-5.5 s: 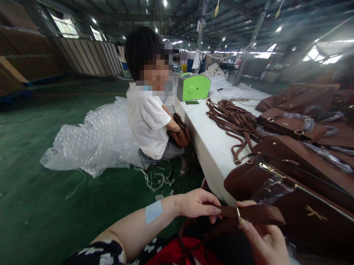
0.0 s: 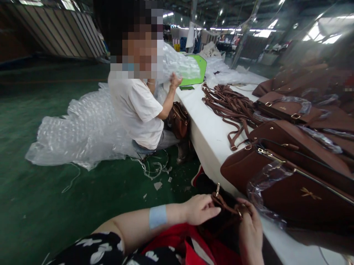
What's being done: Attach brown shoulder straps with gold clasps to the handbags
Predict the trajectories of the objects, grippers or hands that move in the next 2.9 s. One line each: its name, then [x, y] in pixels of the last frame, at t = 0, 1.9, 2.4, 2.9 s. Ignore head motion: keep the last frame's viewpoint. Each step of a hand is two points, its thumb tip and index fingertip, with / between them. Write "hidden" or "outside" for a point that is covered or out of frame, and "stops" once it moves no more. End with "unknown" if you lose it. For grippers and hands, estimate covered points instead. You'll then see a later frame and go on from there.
brown shoulder strap with gold clasps: [230, 209] [194, 180] [203, 191] [214, 203]
left hand: [218, 211]/[216, 211] [199, 165]/[198, 162] unknown

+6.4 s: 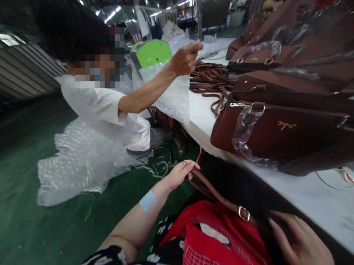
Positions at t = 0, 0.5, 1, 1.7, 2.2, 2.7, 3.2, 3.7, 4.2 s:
brown shoulder strap with gold clasps: [242, 213] [230, 193] [260, 215] [249, 211] [261, 210] outside [316, 100] [318, 100] outside
left hand: [195, 164]/[199, 170] [189, 161]/[197, 166] [268, 233]/[255, 223] [215, 199]/[208, 204] [206, 179]/[201, 185] [245, 74]/[226, 96] [229, 103]/[231, 100] [230, 106]/[230, 104] [250, 88]/[258, 88]
right hand: [270, 226]/[269, 216] [249, 209]/[249, 199] [267, 221]/[263, 211] [267, 221]/[268, 218] [298, 243]/[290, 227] outside outside/[343, 104] [339, 114]/[330, 114] outside

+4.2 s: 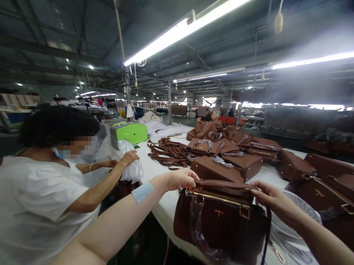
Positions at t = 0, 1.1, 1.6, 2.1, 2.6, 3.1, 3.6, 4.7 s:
brown shoulder strap with gold clasps: [238, 186] [234, 175] [233, 167] [232, 176] [227, 196] [224, 191] [233, 189] [180, 188]
left hand: [193, 189]/[198, 188] [214, 183]/[212, 185] [199, 193]/[196, 186] [184, 196]/[182, 197] [180, 218]/[170, 239] [165, 200]/[159, 216] [185, 188]/[184, 190] [181, 179]/[180, 187]
right hand: [251, 189]/[249, 190] [241, 172]/[237, 169] [246, 169]/[243, 165] [247, 178]/[243, 170] [244, 189]/[240, 181] [245, 187]/[242, 180] [249, 193]/[246, 185] [180, 189]/[177, 187]

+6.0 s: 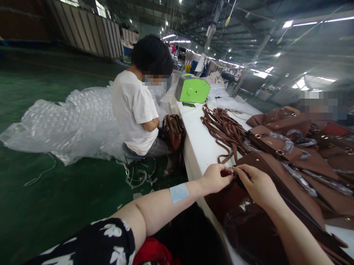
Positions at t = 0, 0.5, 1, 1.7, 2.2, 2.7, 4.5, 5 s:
brown shoulder strap with gold clasps: [233, 172] [235, 168] [235, 173] [297, 208] [314, 229] hidden [299, 223] [299, 223]
left hand: [235, 179]/[232, 176] [233, 178]/[234, 176] [233, 179]/[231, 177] [223, 153]/[224, 155] [222, 153]/[221, 155] [218, 155]/[218, 155] [201, 218]/[198, 223] [194, 251]/[194, 244]
right hand: [237, 170]/[235, 173] [237, 172]/[232, 174] [237, 174]/[235, 178] [308, 226]/[299, 212] outside/[317, 255] unknown

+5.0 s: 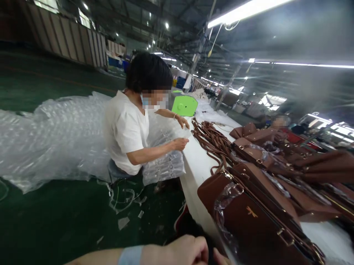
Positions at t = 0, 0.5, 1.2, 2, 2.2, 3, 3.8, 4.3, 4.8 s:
brown shoulder strap with gold clasps: [277, 219] [277, 219] [241, 182] [274, 218] [271, 215] [225, 170] [230, 174] [235, 176] [228, 167]
left hand: outside/[203, 264] [225, 187]/[217, 173] [232, 179]/[232, 173] [228, 183]/[228, 182] [228, 182]/[227, 181] [223, 176]/[219, 176] [225, 181]/[224, 183] unknown

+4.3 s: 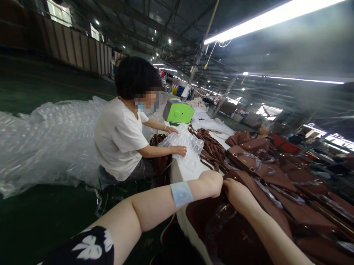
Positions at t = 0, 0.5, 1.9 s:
brown shoulder strap with gold clasps: [223, 184] [217, 174] [214, 177]
right hand: [224, 188]/[219, 191] [218, 179]/[216, 184] [216, 188]/[215, 194]

